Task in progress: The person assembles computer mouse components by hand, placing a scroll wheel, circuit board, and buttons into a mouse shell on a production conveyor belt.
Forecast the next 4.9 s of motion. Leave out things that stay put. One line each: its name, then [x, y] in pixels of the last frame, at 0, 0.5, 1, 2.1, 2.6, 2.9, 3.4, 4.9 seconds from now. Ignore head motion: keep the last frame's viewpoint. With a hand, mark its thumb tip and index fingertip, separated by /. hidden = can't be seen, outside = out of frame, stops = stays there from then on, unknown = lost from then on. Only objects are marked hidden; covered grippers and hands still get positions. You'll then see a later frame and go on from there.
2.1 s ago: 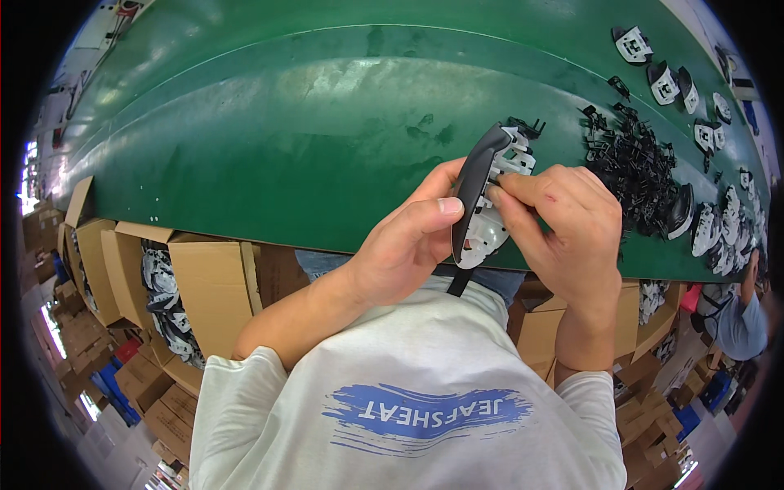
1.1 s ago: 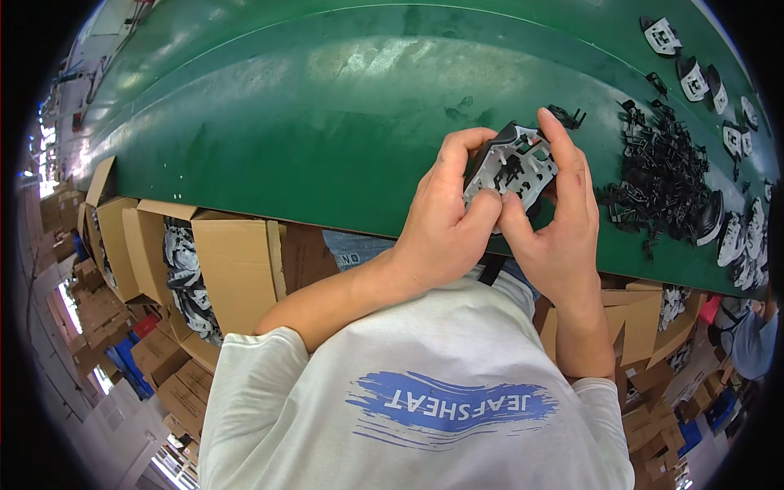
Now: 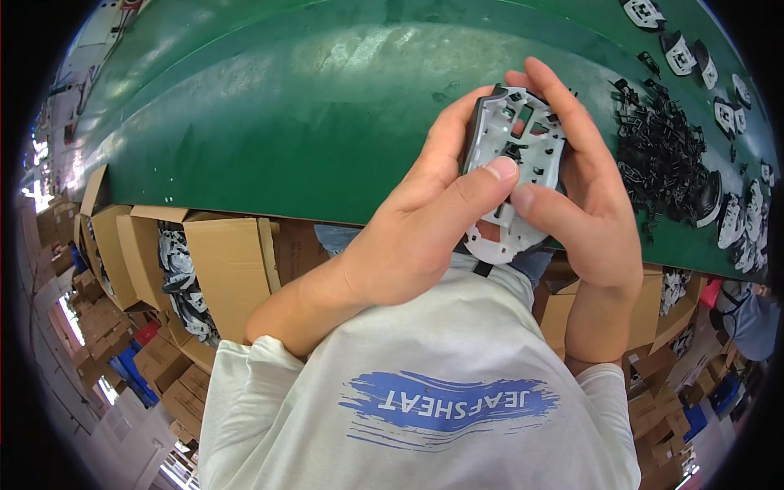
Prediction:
black and grey mouse shell: [512, 171] [519, 155] [510, 155] hidden hidden hidden hidden hidden
black and grey mouse shell: [642, 12] [642, 12] [642, 12] [642, 12] [642, 12] outside [480, 51] [498, 138]
small black plastic button piece: [556, 95] [556, 95] [556, 95] [579, 86] [533, 128] [538, 128] [522, 99] [492, 139]
left hand: [503, 161]/[493, 100] [494, 206]/[489, 79] [470, 186]/[484, 96] [154, 267]/[151, 266] outside [620, 6]/outside [409, 62]/[471, 48] [470, 163]/[470, 95]
right hand: [525, 196]/[528, 72] [530, 205]/[557, 73] [514, 185]/[553, 91] [584, 94]/[583, 76] [546, 144]/[541, 122] [553, 144]/[549, 127] [544, 109]/[562, 93] [506, 165]/[529, 76]

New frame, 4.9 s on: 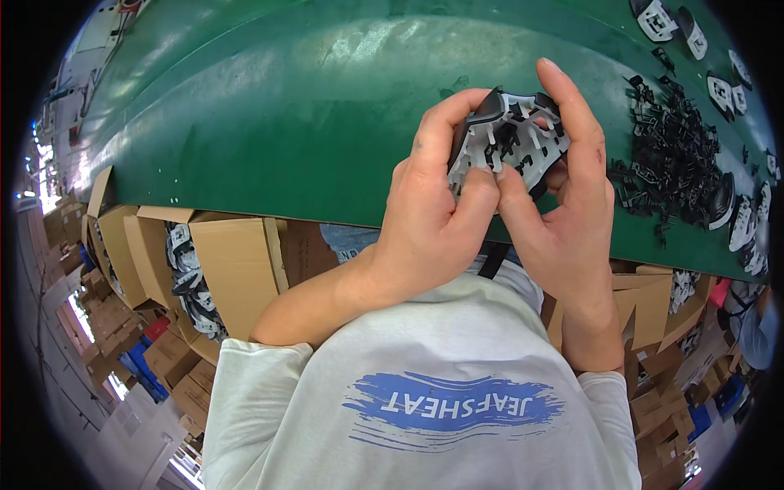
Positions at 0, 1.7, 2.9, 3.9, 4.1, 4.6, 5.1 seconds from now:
black and grey mouse shell: [654, 20] [652, 6] [516, 122] [552, 173] [553, 172] [553, 191] [549, 169]
small black plastic button piece: hidden [584, 128] [532, 169] [548, 167] [545, 166] [547, 180] [543, 161]
left hand: [478, 168]/[479, 96] [652, 32]/outside [456, 104]/[512, 74] [517, 158]/[541, 113] [511, 157]/[545, 112] [507, 157]/[555, 126] [523, 198]/[539, 124]
right hand: [516, 170]/[541, 77] [584, 159]/[587, 143] [541, 168]/[555, 147] [561, 173]/[570, 166] [561, 173]/[572, 172] [567, 187]/[579, 163] [562, 188]/[578, 143]

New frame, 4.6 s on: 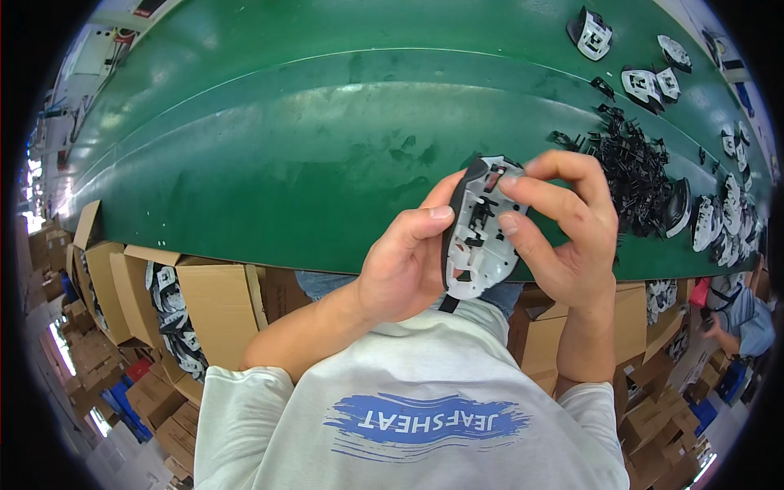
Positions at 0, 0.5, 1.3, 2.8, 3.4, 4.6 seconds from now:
black and grey mouse shell: [483, 227] [481, 208] [452, 210] hidden hidden hidden
black and grey mouse shell: [590, 33] [590, 33] [590, 33] [590, 33] [478, 113] [465, 193]
small black plastic button piece: [480, 218] [479, 202] [452, 204] hidden hidden hidden
small black plastic button piece: [566, 141] [566, 141] [566, 141] [510, 166] [510, 123] [462, 186]
left hand: [440, 204]/[489, 170] [464, 236]/[476, 170] [432, 230]/[433, 173] [558, 14]/outside [428, 77]/[485, 63] [435, 178]/[467, 135]
right hand: [500, 221]/[505, 200] [497, 223]/[505, 183] [462, 235]/[493, 147] [526, 178]/[519, 158] [511, 130]/[534, 106] [489, 194]/[483, 179]

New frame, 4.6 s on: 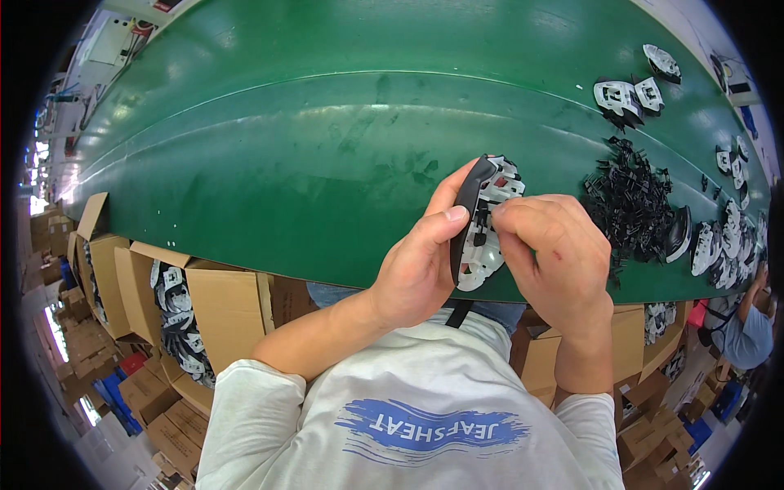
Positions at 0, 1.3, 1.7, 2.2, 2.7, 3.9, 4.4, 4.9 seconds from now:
black and grey mouse shell: [485, 222] [491, 239] [466, 240] [141, 311] hidden hidden hidden hidden
black and grey mouse shell: [617, 99] [617, 99] [617, 99] [617, 99] [617, 99] [415, 109] [490, 204] [508, 219]
small black plastic button piece: [485, 217] [489, 238] [476, 232] hidden hidden hidden hidden hidden
small black plastic button piece: hidden hidden hidden [585, 182] [565, 189] [507, 173] [488, 201] [505, 209]
left hand: [460, 208]/[488, 165] [467, 254]/[476, 196] [443, 256]/[443, 194] [133, 302]/[132, 297] [449, 64]/[453, 21] [434, 141]/[411, 78] [454, 195]/[484, 147] [476, 205]/[502, 162]
right hand: [507, 224]/[506, 211] [494, 253]/[525, 177] [484, 278]/[509, 179] [587, 184]/[593, 179] [572, 195]/[577, 190] [518, 185]/[523, 177] [494, 197]/[515, 192] [511, 206]/[533, 207]

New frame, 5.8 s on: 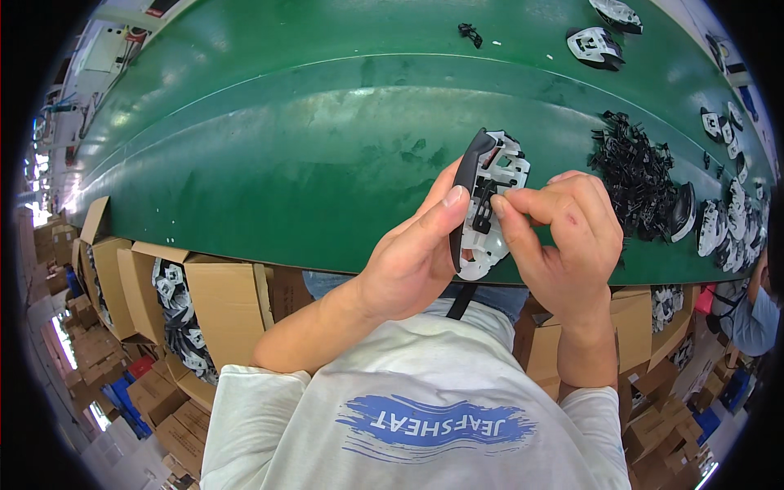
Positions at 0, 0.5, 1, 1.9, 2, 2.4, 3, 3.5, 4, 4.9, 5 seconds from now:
black and grey mouse shell: [489, 203] [494, 210] [489, 223] [495, 220] [505, 195] [485, 196] [503, 206] [389, 196] [140, 348] [178, 377] [179, 372]
small black plastic button piece: [486, 202] [491, 205] [486, 214] [491, 213] [505, 192] [481, 197] [495, 210] [387, 184] hidden hidden hidden
small black plastic button piece: [470, 34] [470, 34] [470, 34] [470, 34] [470, 34] [470, 34] [470, 34] [470, 34] [436, 19] [514, 160] [517, 167]
left hand: [455, 190]/[491, 155] [458, 195]/[502, 162] [467, 210]/[491, 174] [451, 193]/[493, 163] [467, 210]/[485, 161] [463, 217]/[465, 158] [460, 224]/[472, 162] [368, 209]/[360, 161] [147, 332]/[144, 327] [193, 368]/[187, 369] [189, 374]/[190, 381]
right hand: [500, 202]/[518, 204] [504, 208]/[520, 209] [504, 219]/[509, 217] [517, 227]/[534, 156] [521, 216]/[543, 148] [489, 228]/[526, 163] [492, 222]/[530, 160] [448, 242]/[461, 147] [439, 22]/[446, 12] [528, 169]/[523, 155] [528, 177]/[524, 164]

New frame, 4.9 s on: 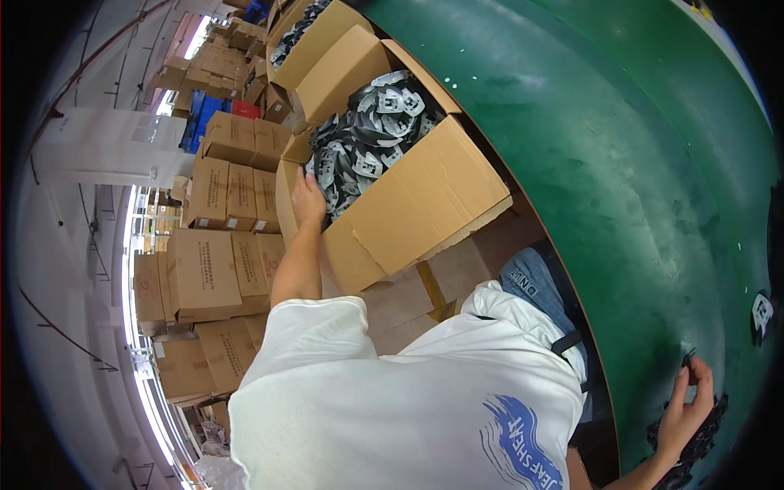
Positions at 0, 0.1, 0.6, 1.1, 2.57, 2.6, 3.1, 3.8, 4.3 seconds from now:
black and grey mouse shell: [762, 316] [762, 316] [762, 316] [762, 316] [683, 319] [684, 319] [676, 363] [667, 377] [655, 388]
small black plastic button piece: [687, 360] [682, 364] [679, 355] [695, 366] [686, 384] [687, 382] [706, 375] [700, 392] [684, 398]
left hand: [318, 169]/[309, 162] [306, 168]/[297, 170] [314, 187]/[306, 183] [353, 73]/[351, 68] [694, 280]/[702, 308] [694, 283]/[703, 311] [697, 329]/[696, 364] [689, 350]/[682, 379] [685, 358]/[679, 387]
right hand: [686, 374]/[692, 364] [680, 376]/[685, 367] [676, 368]/[680, 357] [683, 379]/[696, 365] [674, 385]/[680, 385] [675, 386]/[681, 385] [690, 373]/[695, 384] [684, 388]/[686, 398] [680, 398]/[704, 395]

